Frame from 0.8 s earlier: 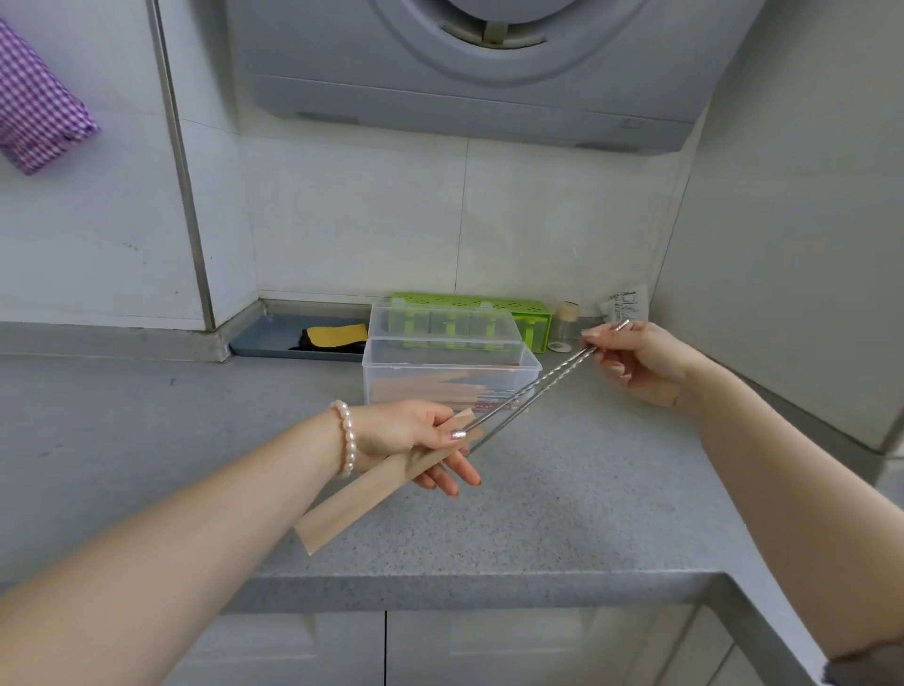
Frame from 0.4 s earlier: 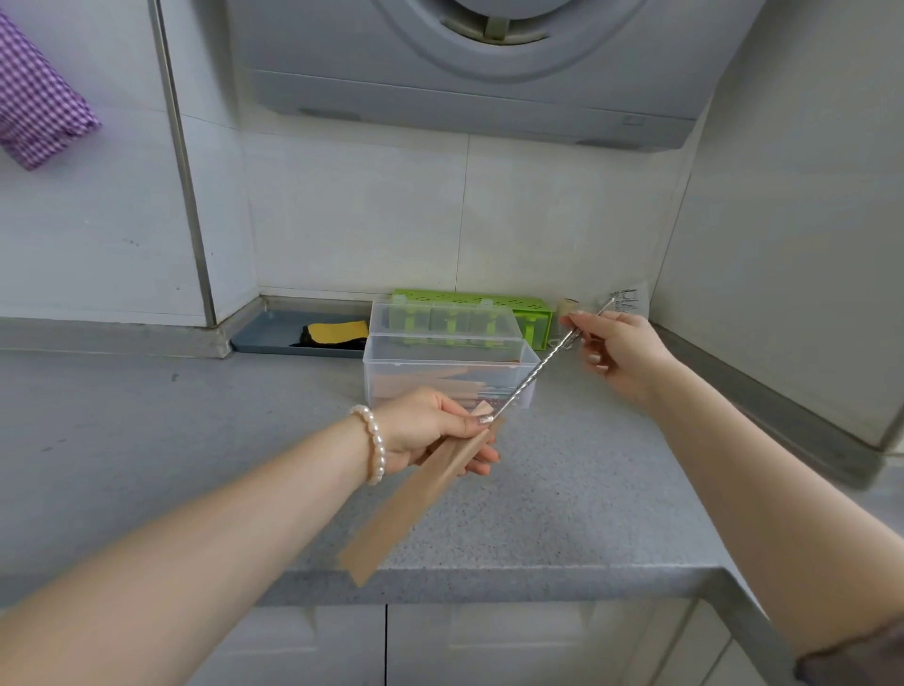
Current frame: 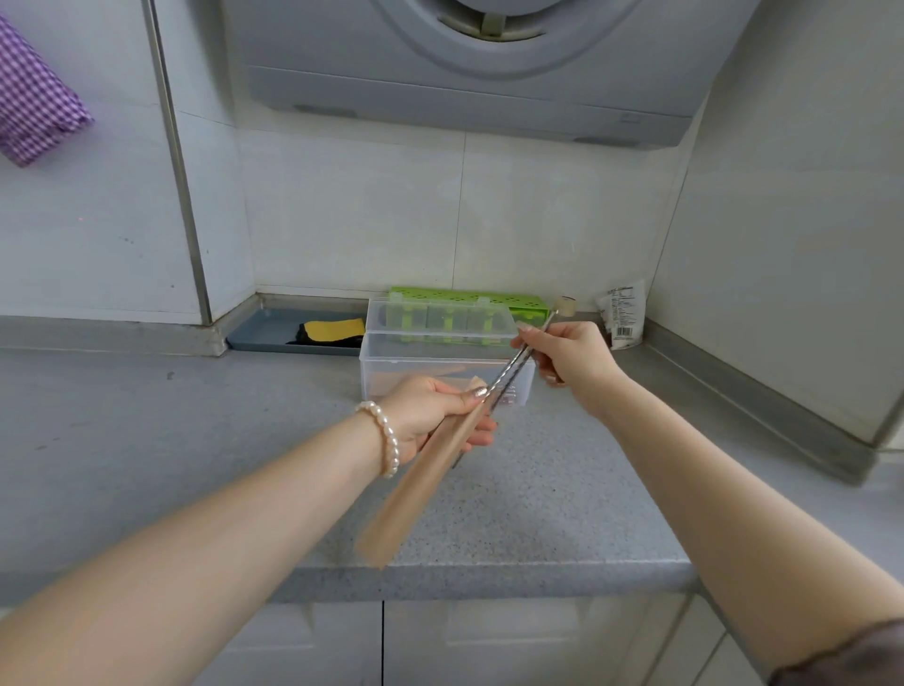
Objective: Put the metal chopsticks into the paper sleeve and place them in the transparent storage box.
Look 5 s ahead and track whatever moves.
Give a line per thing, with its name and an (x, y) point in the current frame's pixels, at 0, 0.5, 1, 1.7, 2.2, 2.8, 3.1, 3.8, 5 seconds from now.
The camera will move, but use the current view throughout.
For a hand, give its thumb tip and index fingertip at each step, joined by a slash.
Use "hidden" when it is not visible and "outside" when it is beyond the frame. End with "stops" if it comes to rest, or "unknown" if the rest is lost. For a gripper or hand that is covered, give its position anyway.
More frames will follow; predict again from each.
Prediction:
pair of metal chopsticks: (507, 375) (513, 355) (554, 339) (502, 395) (496, 387) (494, 407) (563, 325) hidden hidden
brown paper sleeve: (422, 477) (416, 463) (420, 485) (423, 491) (415, 489) (401, 492) (472, 338) (449, 372) (417, 424)
transparent storage box with hinged lid: (446, 365) (446, 365) (446, 365) (446, 365) (446, 365) (446, 365) (446, 365) (441, 366) (432, 411)
left hand: (484, 399)/(489, 415) (478, 383)/(485, 403) (461, 452)/(484, 425) (472, 450)/(491, 433) (464, 446)/(483, 429) (460, 456)/(483, 442) (409, 301)/(407, 321) (406, 374)/(404, 346) (359, 330)/(341, 354)
right hand: (520, 324)/(514, 348) (540, 292)/(528, 316) (612, 264)/(605, 293) (502, 363)/(495, 380) (529, 333)/(511, 352) (513, 388)/(510, 383) (585, 323)/(588, 321) (510, 345)/(518, 351) (534, 347)/(526, 370)

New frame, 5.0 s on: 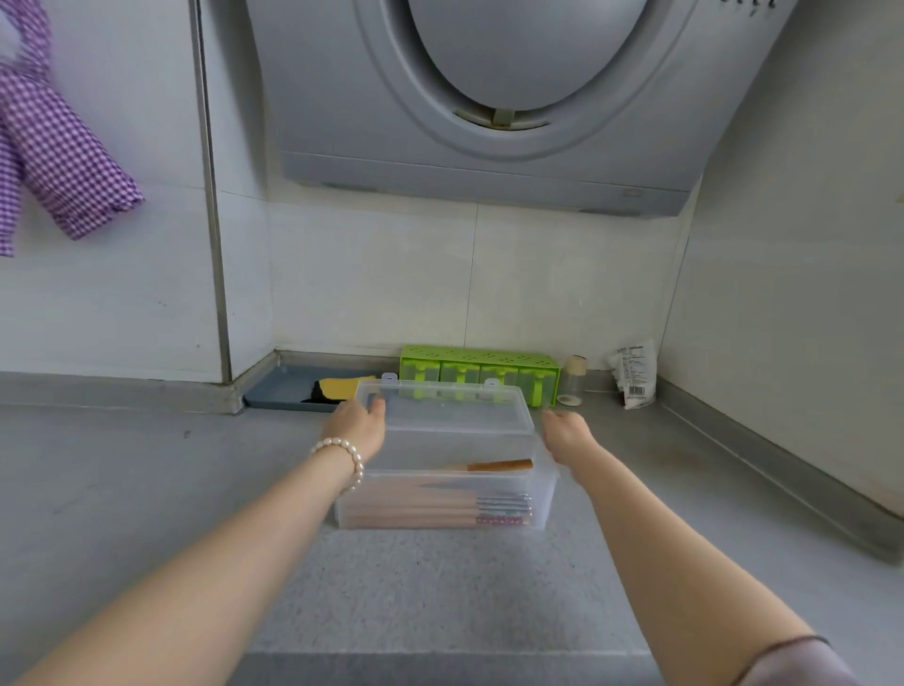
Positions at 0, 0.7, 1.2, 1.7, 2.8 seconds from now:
transparent storage box with hinged lid: (446, 478) (446, 473) (444, 475) (443, 475) (440, 461)
left hand: (376, 395)/(357, 417) (341, 373)/(356, 387) (357, 428)/(355, 403) (396, 445)/(348, 422) (417, 475)/(423, 432)
right hand: (548, 411)/(540, 435) (550, 403)/(538, 419) (536, 432)/(532, 434) (515, 448)/(536, 430) (484, 482)/(494, 434)

